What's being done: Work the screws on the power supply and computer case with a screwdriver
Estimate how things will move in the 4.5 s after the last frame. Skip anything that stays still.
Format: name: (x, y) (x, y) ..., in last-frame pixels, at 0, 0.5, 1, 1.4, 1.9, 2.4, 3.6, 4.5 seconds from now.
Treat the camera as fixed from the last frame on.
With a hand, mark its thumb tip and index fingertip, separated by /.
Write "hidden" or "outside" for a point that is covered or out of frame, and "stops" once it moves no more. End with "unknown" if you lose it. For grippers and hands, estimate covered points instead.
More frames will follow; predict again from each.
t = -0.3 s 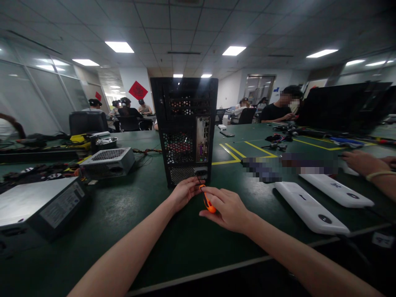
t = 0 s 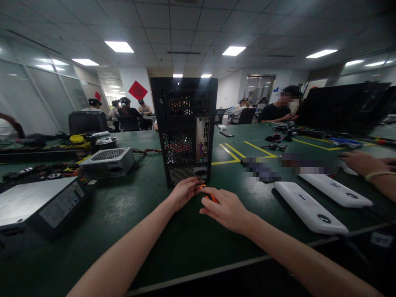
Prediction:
left hand: (198, 183)/(202, 179) (198, 183)/(200, 179) (198, 183)/(201, 179) (199, 184)/(201, 179) (199, 184)/(201, 179) (199, 184)/(201, 179) (188, 183)/(192, 181) (194, 187)/(201, 177)
right hand: (204, 209)/(205, 204) (207, 198)/(208, 192) (207, 196)/(209, 191) (208, 197)/(211, 196) (207, 199)/(207, 194) (208, 199)/(208, 194) (210, 199)/(209, 196) (204, 203)/(205, 194)

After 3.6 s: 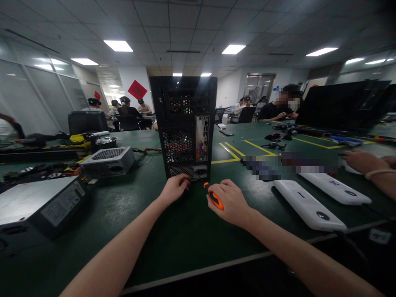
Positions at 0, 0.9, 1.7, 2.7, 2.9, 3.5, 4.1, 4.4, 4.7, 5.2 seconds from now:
left hand: (188, 182)/(192, 179) (195, 185)/(201, 176) stops
right hand: (210, 197)/(209, 194) (204, 201)/(205, 192) (207, 202)/(207, 200) (202, 206)/(203, 197) (202, 209)/(200, 195) (207, 209)/(202, 202) (210, 209)/(203, 198) (205, 213)/(203, 200) (207, 213)/(199, 199) (208, 202)/(206, 195)

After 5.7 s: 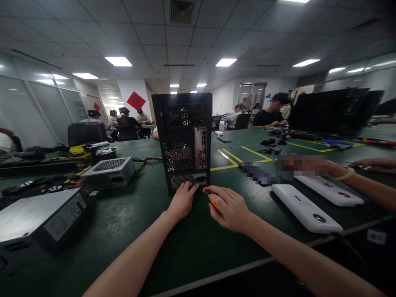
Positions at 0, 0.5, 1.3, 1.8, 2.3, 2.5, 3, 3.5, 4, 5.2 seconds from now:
left hand: (189, 194)/(200, 184) (185, 191)/(192, 189) (190, 195)/(194, 192) (189, 195)/(191, 193) (190, 196)/(192, 195) (190, 195)/(193, 194) (190, 191)/(192, 191) (192, 191)/(193, 191) (194, 191)/(194, 190) (194, 193)/(194, 188)
right hand: (211, 204)/(208, 199) (212, 203)/(209, 200) (211, 206)/(204, 203) (213, 202)/(207, 199) (213, 205)/(207, 202) (214, 204)/(208, 202) (217, 209)/(213, 208) stops

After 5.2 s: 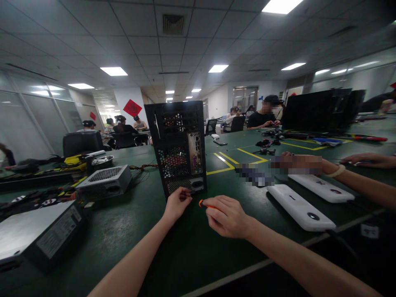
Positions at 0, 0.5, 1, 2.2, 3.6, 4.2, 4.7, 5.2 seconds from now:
orange and black screwdriver: (205, 205) (206, 203) (206, 202) (206, 205) (215, 192) (215, 192) (214, 196) (208, 201)
left hand: (191, 199)/(191, 193) (189, 196)/(192, 191) (191, 199)/(198, 193) (188, 191)/(188, 196) (200, 193)/(203, 187) stops
right hand: (212, 216)/(207, 215) (212, 214)/(208, 213) (211, 212)/(208, 211) (211, 217)/(208, 216) (219, 201)/(216, 201) (218, 199)/(216, 198) (214, 205)/(209, 199) (212, 208)/(205, 204)

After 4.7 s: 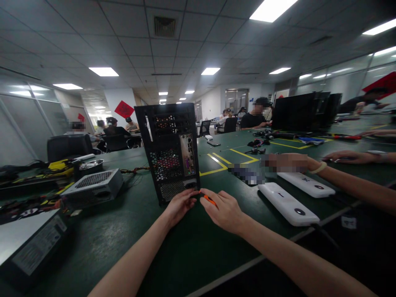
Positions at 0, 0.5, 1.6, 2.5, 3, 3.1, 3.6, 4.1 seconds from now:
orange and black screwdriver: (206, 197) (201, 202) (205, 198) (206, 202) stops
left hand: (193, 195)/(196, 189) (192, 195)/(196, 190) (192, 195)/(195, 190) (191, 202)/(198, 192) stops
right hand: (207, 206)/(201, 200) (204, 210)/(197, 206) (204, 208)/(202, 205) (203, 208)/(203, 203) (204, 209)/(203, 207) (204, 208)/(204, 204) (202, 211)/(203, 207) (206, 209)/(205, 208)

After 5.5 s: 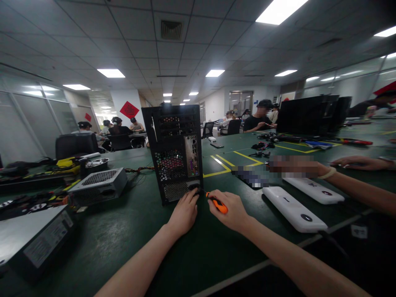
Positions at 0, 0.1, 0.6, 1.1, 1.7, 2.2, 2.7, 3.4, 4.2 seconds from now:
orange and black screwdriver: (212, 200) (212, 200) (213, 201) (208, 208) (211, 203) (210, 206) (212, 199) (212, 203) (211, 203)
right hand: (211, 203)/(209, 199) (212, 204)/(210, 201) (213, 207)/(212, 205) (208, 217)/(208, 215) (211, 206)/(211, 205) (210, 211)/(207, 207) (212, 203)/(208, 199) (212, 209)/(210, 206) (209, 207)/(207, 203)

